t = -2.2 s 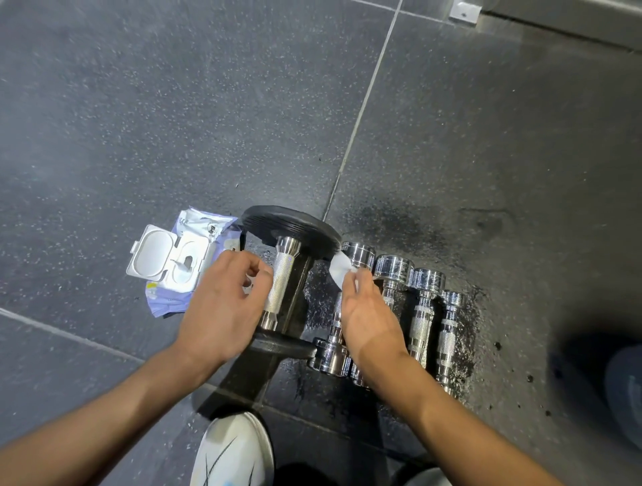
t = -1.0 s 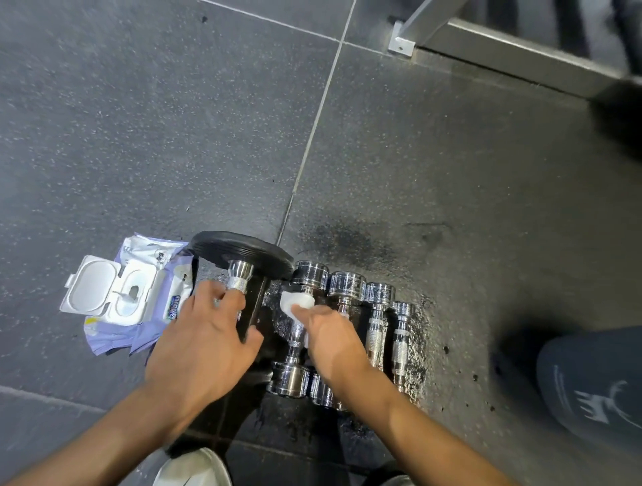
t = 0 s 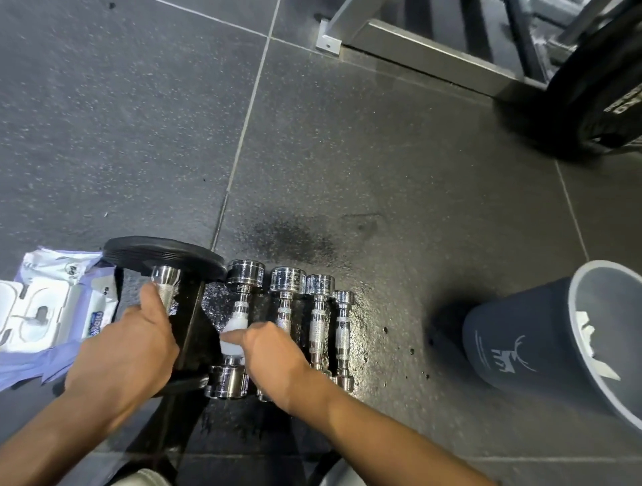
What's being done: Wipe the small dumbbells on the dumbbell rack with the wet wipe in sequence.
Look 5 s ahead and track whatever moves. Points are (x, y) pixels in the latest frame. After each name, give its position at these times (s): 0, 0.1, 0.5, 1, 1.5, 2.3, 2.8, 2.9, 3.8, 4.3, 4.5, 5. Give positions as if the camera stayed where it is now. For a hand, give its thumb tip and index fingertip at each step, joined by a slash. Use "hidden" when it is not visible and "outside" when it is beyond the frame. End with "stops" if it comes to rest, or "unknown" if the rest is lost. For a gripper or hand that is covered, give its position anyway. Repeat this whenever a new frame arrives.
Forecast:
white wet wipe: (234, 334) (237, 323) (237, 319) (240, 313) (234, 330) (238, 262) (223, 300) (225, 301) (216, 363) (223, 320) (226, 306) (232, 308)
left hand: (157, 338)/(148, 314) (161, 336)/(149, 314) (156, 327)/(149, 291) (160, 314)/(156, 295) (173, 308)/(161, 321) (163, 308)/(151, 325) (165, 309)/(150, 324) (164, 308)/(149, 323) stops
right hand: (274, 351)/(228, 324) (280, 339)/(231, 311) (275, 333)/(228, 303) (268, 322)/(228, 294) (265, 337)/(219, 310) (257, 262)/(247, 259) (248, 310)/(228, 301) (246, 314)/(225, 306) (251, 375)/(212, 372) (272, 333)/(221, 311) (262, 320)/(221, 295) (265, 323)/(223, 311)

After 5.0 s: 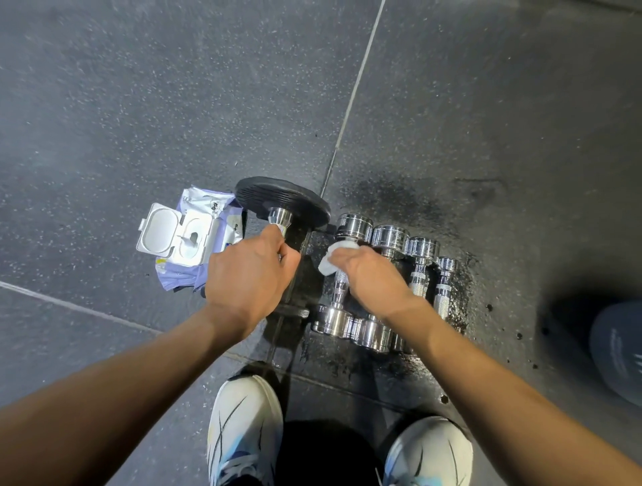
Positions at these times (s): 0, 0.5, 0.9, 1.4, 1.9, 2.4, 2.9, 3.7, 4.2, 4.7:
white wet wipe: (335, 258) (395, 225) (387, 230) (365, 271) (350, 326) (356, 314) (352, 319) (374, 286) (341, 361) (366, 266)
left hand: (285, 241)/(274, 254) (284, 242)/(273, 254) (285, 245)/(274, 255) (312, 322)/(290, 304) (312, 321)/(307, 301) (313, 319)/(309, 298) (311, 319)/(306, 299) (310, 321)/(302, 299) stops
right hand: (365, 276)/(327, 259) (406, 242)/(402, 224) (399, 254)/(395, 229) (386, 318)/(375, 293) (367, 346)/(355, 321) (358, 326)/(357, 310) (355, 332)/(354, 317) (375, 295)/(376, 282) (351, 369)/(343, 358) (380, 270)/(374, 257)

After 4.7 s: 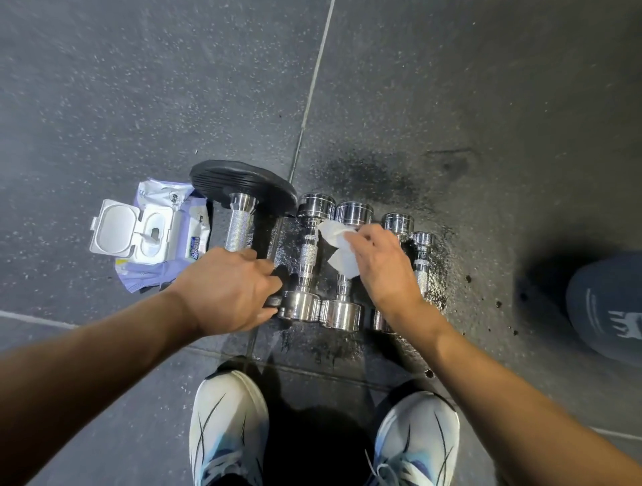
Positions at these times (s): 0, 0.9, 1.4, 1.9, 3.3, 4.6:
white wet wipe: (340, 248) (351, 253) (349, 241) (335, 249) (341, 256) (337, 285)
left hand: (284, 310)/(273, 288) (280, 310)/(268, 292) (282, 311)/(271, 290) (269, 321)/(254, 302) (285, 308)/(276, 286) (283, 308)/(271, 288)
right hand: (355, 250)/(348, 238) (352, 267)/(351, 250) (359, 257)/(355, 239) (347, 261)/(333, 258) (352, 259)/(354, 256) (364, 289)/(338, 274)

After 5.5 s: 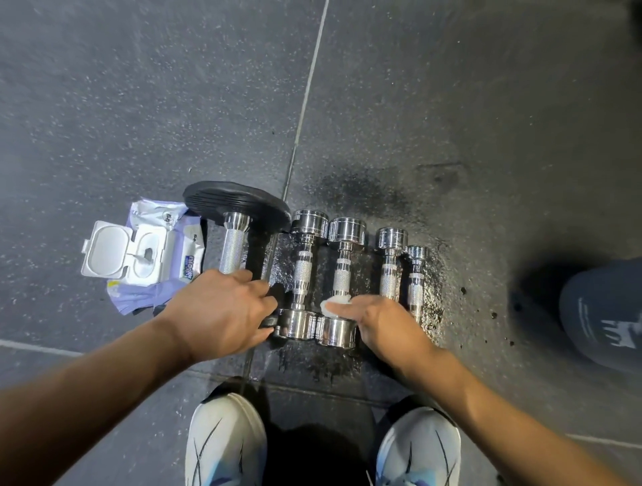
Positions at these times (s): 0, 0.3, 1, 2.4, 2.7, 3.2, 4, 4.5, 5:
white wet wipe: (334, 306) (342, 258) (341, 302) (383, 235) (373, 274) (365, 362) (369, 263) (366, 258) (386, 254)
left hand: (283, 327)/(271, 306) (279, 331)/(265, 312) (281, 328)/(271, 304) (261, 341)/(247, 320) (262, 339)/(247, 319) (265, 338)/(247, 318) (260, 341)/(246, 320) stops
right hand: (361, 315)/(324, 296) (379, 260)/(334, 235) (361, 308)/(335, 291) (409, 246)/(384, 233) (396, 286)/(374, 274) (379, 392)/(354, 370) (390, 278)/(379, 266) (384, 271)/(374, 254) (390, 272)/(372, 259)

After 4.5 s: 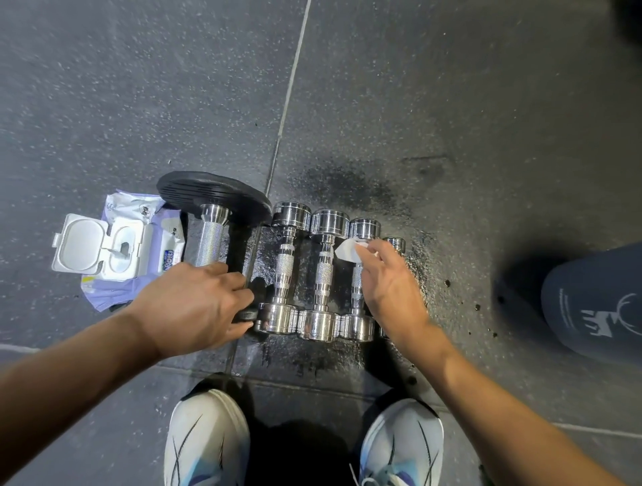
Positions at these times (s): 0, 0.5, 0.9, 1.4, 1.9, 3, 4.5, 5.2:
white wet wipe: (350, 251) (370, 246) (349, 257) (348, 305) (357, 256) (350, 292) (347, 254) (340, 300)
right hand: (367, 264)/(358, 247) (373, 265)/(355, 252) (383, 270)/(357, 255) (377, 338)/(367, 326) (385, 271)/(361, 251) (372, 319)/(353, 301) (358, 253)/(359, 252) (355, 300)/(354, 308)

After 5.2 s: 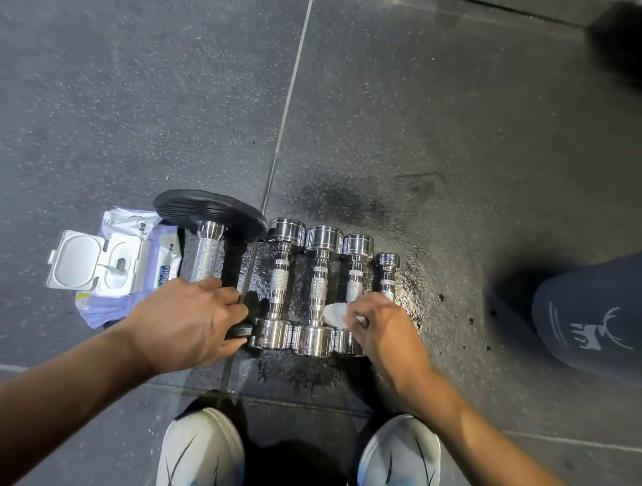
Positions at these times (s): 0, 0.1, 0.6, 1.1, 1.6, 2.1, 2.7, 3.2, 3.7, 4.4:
white wet wipe: (336, 315) (336, 316) (339, 316) (344, 256) (343, 274) (354, 264) (359, 272) (346, 304) (342, 290) (338, 315)
left hand: (243, 346)/(225, 327) (243, 347)/(225, 327) (242, 346)/(224, 326) (240, 348)/(224, 327) (241, 347)/(224, 325) (240, 348)/(223, 326) (239, 347)/(224, 327) (240, 346)/(223, 326) (245, 343)/(227, 327) (252, 340)/(244, 318)
right hand: (351, 315)/(350, 323) (352, 318)/(350, 326) (355, 312)/(354, 311) (370, 263)/(366, 272) (354, 281)/(350, 290) (371, 271)/(366, 271) (379, 283)/(368, 287) (363, 305)/(351, 304) (345, 286)/(347, 284) (357, 311)/(353, 319)

